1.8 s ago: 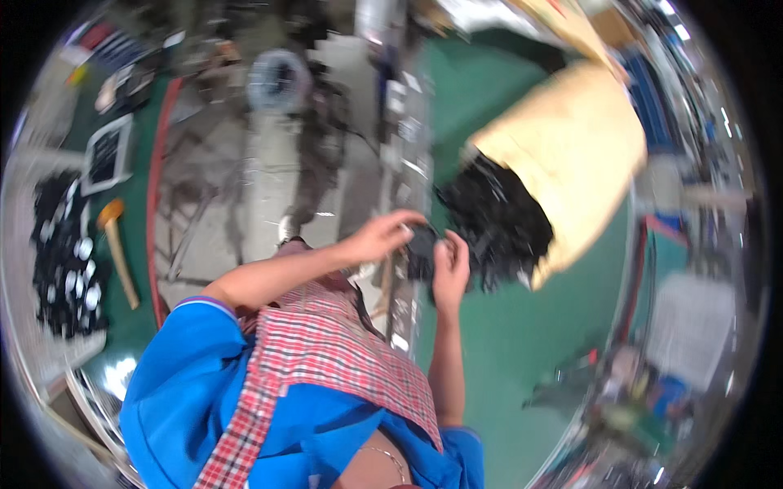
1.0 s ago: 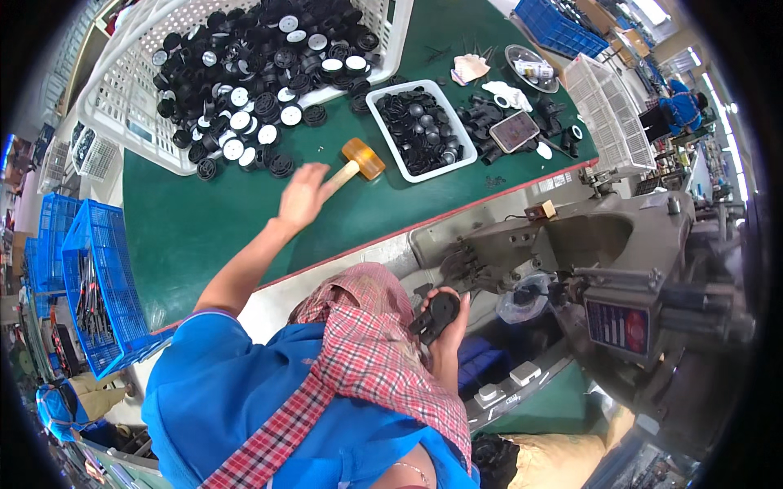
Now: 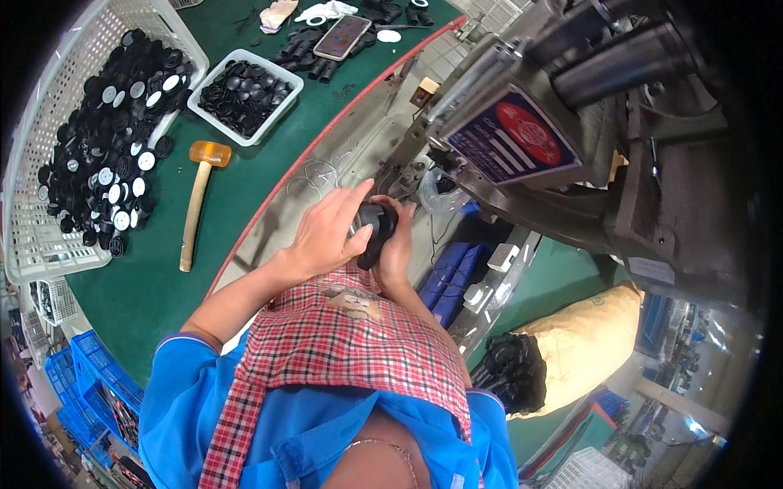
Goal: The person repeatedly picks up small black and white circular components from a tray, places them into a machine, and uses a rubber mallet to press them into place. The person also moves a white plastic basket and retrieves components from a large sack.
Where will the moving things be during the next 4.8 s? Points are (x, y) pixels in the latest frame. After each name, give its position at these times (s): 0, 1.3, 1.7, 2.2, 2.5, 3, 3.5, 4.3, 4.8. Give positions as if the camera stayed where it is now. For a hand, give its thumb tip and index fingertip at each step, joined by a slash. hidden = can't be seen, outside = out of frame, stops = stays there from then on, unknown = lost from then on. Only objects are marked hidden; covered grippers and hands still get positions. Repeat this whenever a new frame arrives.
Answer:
black plastic two-socket joint housing: (378, 232) (387, 195) (413, 190) (417, 190) (428, 194) (259, 181) (246, 181) stops
round black component with white face: (366, 221) (392, 180) (423, 176) (428, 180) (440, 187) (264, 167) (247, 167) stops
left hand: (374, 230)/(371, 182) (388, 169)/(390, 173) (419, 163)/(413, 168) (399, 191)/(391, 192) (405, 192)/(397, 191) (247, 192)/(245, 186) (246, 105)/(247, 101) (244, 108)/(241, 102) (234, 125)/(231, 125)
right hand: (412, 205)/(375, 200) (412, 189)/(410, 183) (436, 183)/(431, 179) (442, 180)/(450, 178) (442, 185)/(452, 178) (456, 186)/(457, 185) (459, 180)/(461, 182) (422, 184)/(426, 180) (323, 208)/(319, 190)

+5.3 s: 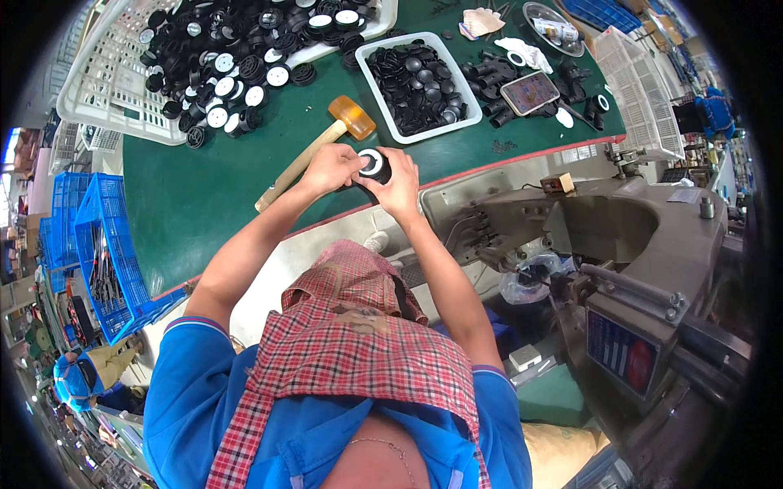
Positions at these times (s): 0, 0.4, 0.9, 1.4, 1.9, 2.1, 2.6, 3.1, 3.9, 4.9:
orange-headed mallet with wooden handle: (318, 147) (318, 147) (319, 144) (333, 177) (317, 147) (313, 159) (313, 159) (313, 159) (313, 159) hidden
black plastic two-socket joint housing: (369, 170) (367, 169) (364, 170) (373, 172) (380, 182) (306, 278) (217, 340) (183, 305) (116, 159) (164, 45)
round black component with white face: (369, 163) (369, 162) (370, 162) (374, 162) (384, 168) (304, 265) (211, 336) (181, 299) (118, 151) (167, 43)
small black round cap: (368, 161) (369, 160) (370, 162) (374, 162) (380, 171) (299, 269) (208, 337) (178, 299) (114, 152) (163, 41)
left hand: (366, 160)/(359, 166) (371, 159)/(356, 167) (335, 142)/(324, 128) (342, 174)/(326, 172) (343, 184)/(324, 155) (303, 292)/(309, 275) (214, 342)/(220, 340) (180, 308)/(187, 310) (111, 177)/(115, 162) (163, 28)/(162, 26)
right hand: (360, 180)/(380, 151) (358, 180)/(379, 152) (359, 181)/(382, 151) (362, 178)/(384, 149) (364, 194)/(377, 162) (313, 284)/(296, 255) (159, 241)/(148, 228) (157, 227)/(149, 209) (109, 157)/(115, 145) (163, 38)/(170, 35)

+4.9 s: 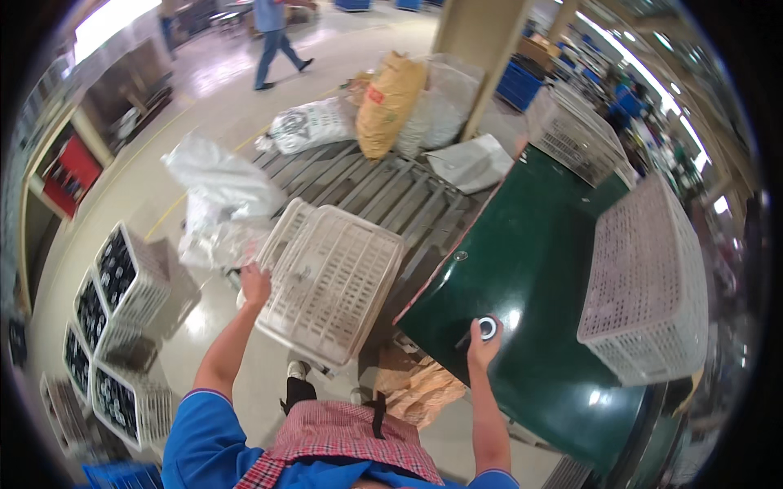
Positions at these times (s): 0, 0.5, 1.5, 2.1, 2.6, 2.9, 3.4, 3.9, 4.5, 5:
black plastic two-socket joint housing: (481, 331) (478, 327) (343, 328) (334, 311) (353, 323) outside hidden hidden outside outside
round black component with white face: (487, 328) (493, 333) (361, 330) (377, 315) hidden hidden hidden hidden hidden hidden
empty white plastic basket: (333, 284) (360, 281) (314, 285) (297, 262) (263, 228) (267, 371) hidden hidden outside (570, 478)
left hand: (271, 273)/(257, 267) (328, 240)/(322, 252) (275, 236)/(272, 251) (228, 193)/(227, 213) (159, 124)/(172, 136) (40, 164)/(73, 149) unknown
right hand: (478, 321)/(490, 316) (484, 325)/(496, 321) (359, 321)/(355, 326) (355, 294)/(352, 296) (431, 283)/(394, 271) outside/(560, 481) unknown

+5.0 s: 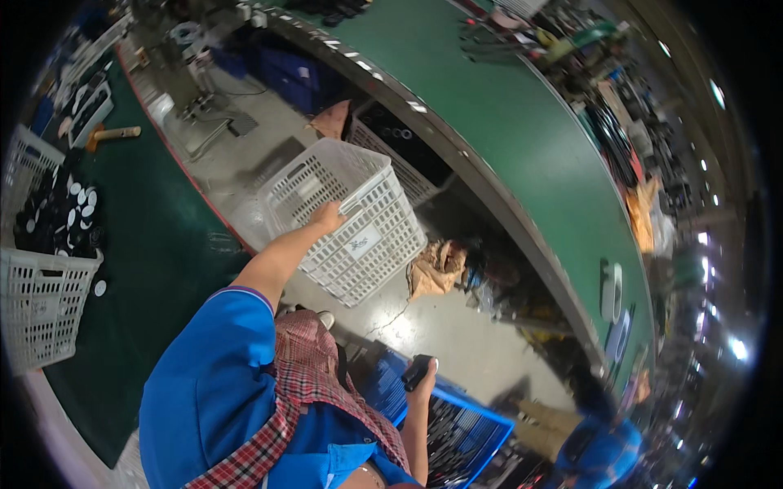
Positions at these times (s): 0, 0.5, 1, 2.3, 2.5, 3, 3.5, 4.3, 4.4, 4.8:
black plastic two-socket joint housing: (417, 372) (445, 282) (420, 179) (207, 179) stops
empty white plastic basket: (343, 222) (250, 182) (212, 194) (183, 152) stops
black plastic two-socket joint housing: hidden hidden hidden hidden hidden hidden (302, 7) (179, 31) (168, 37) (146, 52)
round black component with white face: hidden hidden hidden hidden hidden (86, 228) (172, 43) (164, 24) (155, 33) (137, 50)
left hand: (345, 217)/(339, 203) (282, 205)/(275, 208) (236, 215)/(235, 219) (178, 124)/(175, 128) (124, 143)/(117, 146) (90, 218)/(81, 233) (172, 39)/(173, 43) (173, 22)/(156, 21) (166, 28)/(146, 31) (147, 43)/(127, 51)
right hand: (435, 358)/(422, 356) (434, 224)/(421, 236) (378, 120)/(375, 137) (199, 94)/(204, 102) (195, 77)/(199, 84) (211, 49)/(213, 52) (306, 13)/(297, 3) (167, 24)/(164, 40) (158, 28)/(157, 46) (136, 43)/(136, 62)

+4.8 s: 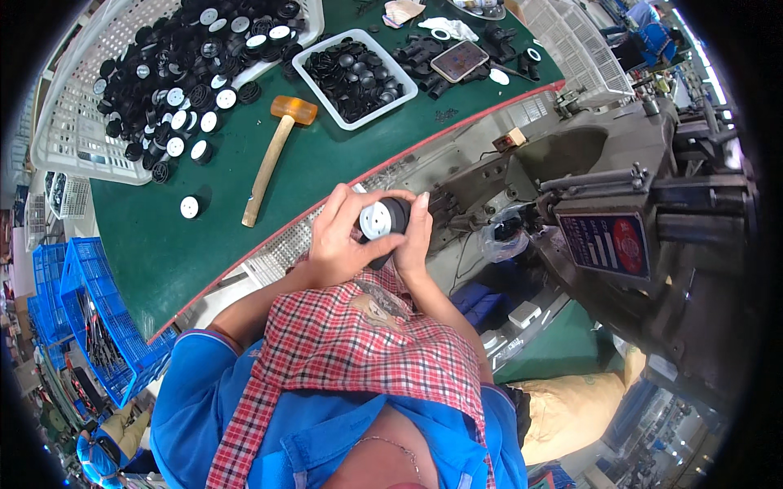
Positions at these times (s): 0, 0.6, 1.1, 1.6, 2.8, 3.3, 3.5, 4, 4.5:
black plastic two-socket joint housing: (387, 230) (384, 215) (414, 227) (436, 257) (434, 254) (441, 250) (449, 238) (478, 227) (477, 226)
round black component with white face: (376, 220) (391, 194) (429, 211) (445, 243) (447, 241) (452, 239) (464, 227) (493, 221) (492, 221)
round black component with white face: hidden hidden (240, 84) (437, 249) (255, 113) stops
left hand: (397, 237)/(382, 193) (260, 103)/(257, 83) (248, 98)/(250, 77) (425, 236)/(441, 221) (338, 104)/(340, 97) (430, 177)/(431, 169) (466, 216)/(467, 211) (485, 206)/(482, 204) (465, 221)/(451, 225)
right hand: (427, 196)/(382, 199) (415, 177)/(376, 182) (448, 202)/(416, 195) (473, 238)/(453, 223) (451, 241)/(446, 232) (458, 240)/(462, 224) (467, 236)/(473, 223) (494, 227)/(493, 224) (495, 233)/(499, 232)

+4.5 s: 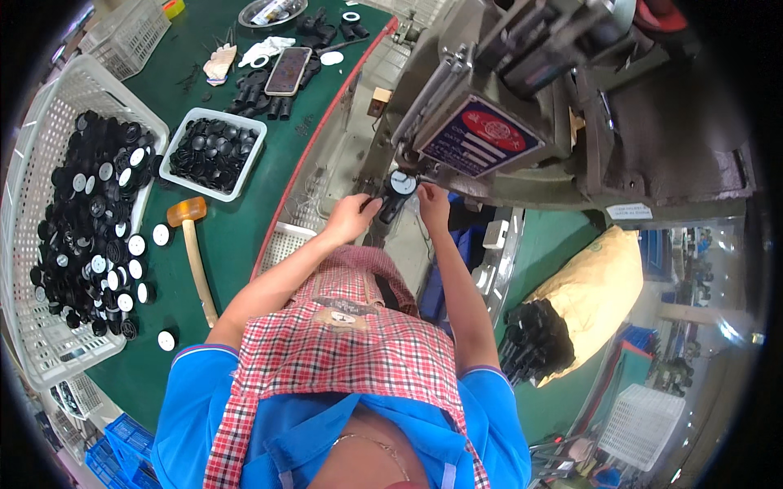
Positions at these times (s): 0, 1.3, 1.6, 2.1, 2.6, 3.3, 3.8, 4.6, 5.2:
orange-headed mallet with wooden handle: (193, 253) (193, 253) (193, 253) (193, 253) (193, 253) (192, 255) (203, 274) (194, 266) (194, 266)
black plastic two-socket joint housing: (395, 196) hidden (227, 253) (227, 253) (230, 245) (226, 250) (226, 248) (274, 267) hidden
round black component with white face: (404, 182) hidden (224, 239) (224, 239) (224, 240) (222, 242) (222, 240) hidden hidden
round black component with white face: (161, 235) (161, 235) (161, 235) (161, 235) (161, 235) (161, 235) (161, 235) (164, 229) (328, 227)
small black round cap: hidden hidden (217, 152) (223, 244) (226, 240) (224, 242) (225, 239) hidden hidden
left hand: (378, 201)/(371, 212) (248, 150)/(246, 145) (223, 153)/(221, 153) (218, 245)/(216, 240) (224, 241)/(219, 243) (203, 235)/(186, 238) (201, 265)/(197, 271) (176, 232)/(161, 218) (322, 233)/(319, 207)
right hand: (418, 188)/(422, 185) (413, 176)/(409, 174) (409, 175)/(403, 177) (384, 239)/(387, 228) (234, 256)/(220, 226) (235, 255)/(221, 226) (236, 256)/(224, 226) (280, 285)/(285, 259) (516, 310)/(526, 313)

